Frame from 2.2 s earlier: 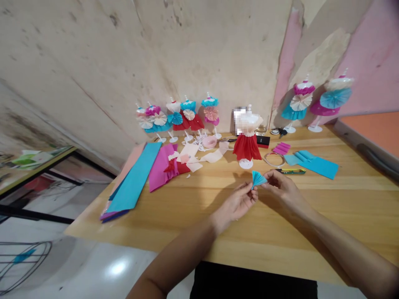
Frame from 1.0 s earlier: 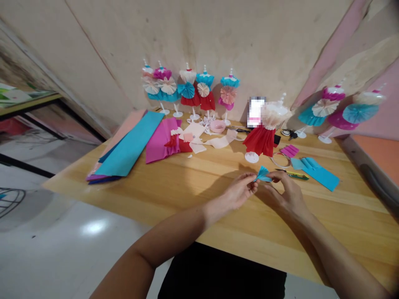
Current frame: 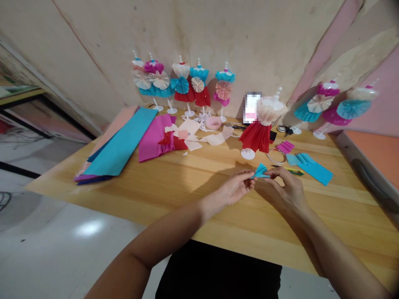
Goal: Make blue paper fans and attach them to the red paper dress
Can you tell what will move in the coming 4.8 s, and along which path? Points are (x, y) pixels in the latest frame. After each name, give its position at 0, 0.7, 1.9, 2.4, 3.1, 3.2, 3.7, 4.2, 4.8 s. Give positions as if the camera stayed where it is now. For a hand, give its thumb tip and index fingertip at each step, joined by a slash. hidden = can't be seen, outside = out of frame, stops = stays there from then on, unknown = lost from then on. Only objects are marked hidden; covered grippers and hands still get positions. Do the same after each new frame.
right hand: (267, 180)/(266, 175) (267, 180)/(267, 177) (266, 179)/(266, 178) (266, 180)/(265, 175) (267, 178)/(270, 175) (266, 178)/(270, 175) (268, 179)/(266, 176) (267, 180)/(265, 180) (265, 182)/(267, 183)

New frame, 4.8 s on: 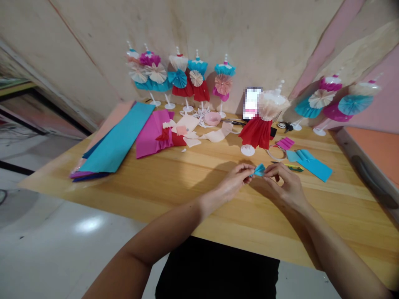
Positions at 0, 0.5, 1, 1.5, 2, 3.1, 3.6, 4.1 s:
left hand: (257, 171)/(256, 170) (258, 171)/(257, 171) (258, 171)/(257, 172) (260, 174)/(259, 172) (262, 173)/(260, 173) (263, 181)/(261, 180) (262, 182)/(263, 182) (263, 182)/(263, 183)
right hand: (266, 178)/(267, 180) (266, 178)/(268, 179) (266, 176)/(268, 176) (269, 174)/(272, 163) (262, 176)/(262, 174) (263, 176)/(263, 178) (261, 177)/(260, 175) (262, 176)/(261, 175)

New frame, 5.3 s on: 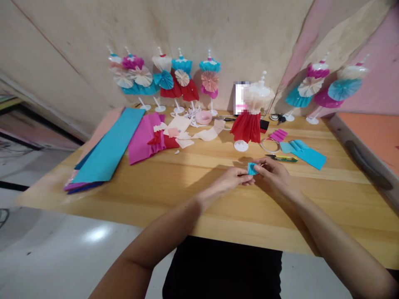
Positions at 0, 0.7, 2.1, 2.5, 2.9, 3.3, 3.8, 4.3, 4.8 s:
blue pleated paper fan: (252, 169) (254, 177) (256, 171) (257, 163) (257, 166) (260, 179) (256, 165) (254, 161) (256, 165)
left hand: (254, 178)/(256, 179) (256, 183)/(254, 187) (249, 172)/(251, 173) (247, 164)/(247, 164) (249, 166)/(247, 167) (255, 176)/(254, 177) (247, 165)/(249, 166) (246, 163)/(246, 165) (248, 166)/(251, 166)
right hand: (257, 167)/(254, 162) (255, 182)/(248, 175) (258, 173)/(252, 172) (260, 164)/(256, 161) (252, 175)/(251, 180) (262, 164)/(262, 169) (266, 160)/(259, 166) (272, 157)/(267, 161) (264, 164)/(260, 161)

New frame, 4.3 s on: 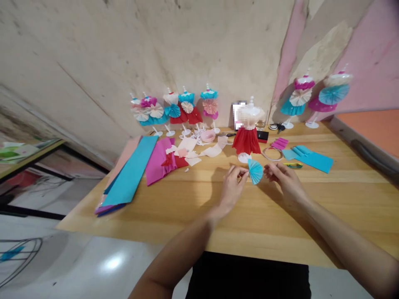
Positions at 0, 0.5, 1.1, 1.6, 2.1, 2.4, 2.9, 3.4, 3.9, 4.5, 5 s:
blue pleated paper fan: (255, 171) (258, 175) (242, 137) (245, 135) (247, 130) (243, 132) (244, 135) (241, 151) (252, 174) (251, 174) (247, 169)
left hand: (248, 174)/(248, 175) (251, 176)/(254, 176) (242, 120)/(233, 125) (255, 124)/(244, 123) (252, 123)/(253, 127) (245, 124)/(250, 129) (241, 129)/(248, 130) (235, 155)/(235, 154) (243, 176)/(246, 175) (243, 177)/(245, 175) (237, 172)/(240, 170)
right hand: (271, 166)/(267, 170) (264, 173)/(261, 170) (266, 160)/(267, 153) (251, 137)/(247, 126) (251, 132)/(246, 127) (249, 134)/(246, 129) (246, 133)/(243, 127) (250, 134)/(250, 120) (246, 173)/(249, 175) (247, 171)/(251, 175) (257, 164)/(250, 166)

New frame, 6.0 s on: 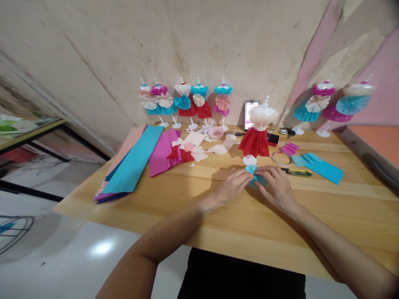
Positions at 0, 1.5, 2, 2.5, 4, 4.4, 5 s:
blue pleated paper fan: (252, 173) (261, 180) (260, 180) (260, 190) (253, 180) (257, 188) (257, 190)
right hand: (258, 182)/(254, 174) (257, 182)/(256, 183) (262, 175)/(257, 176) (259, 181)/(260, 183) (270, 169)/(265, 166) (258, 184)/(256, 181) (257, 185)/(258, 185)

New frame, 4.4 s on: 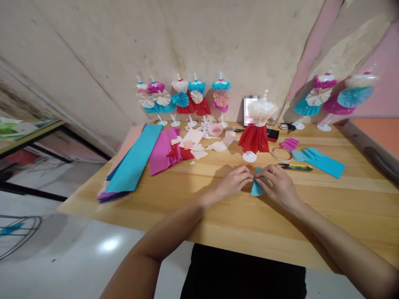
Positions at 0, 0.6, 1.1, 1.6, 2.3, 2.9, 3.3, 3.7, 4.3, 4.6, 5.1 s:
blue pleated paper fan: (257, 184) (257, 186) (259, 183) (258, 182) (254, 182) (252, 182) (252, 185) (250, 179) (250, 180) (251, 180) (255, 181)
left hand: (253, 180)/(254, 181) (252, 181)/(253, 182) (255, 177)/(255, 177) (254, 175)/(255, 177) (254, 176)/(256, 175) (253, 178)/(257, 177) (256, 177)/(255, 173) (253, 176)/(254, 175) (253, 176)/(254, 175) (254, 176)/(255, 176) (254, 178)/(259, 177)

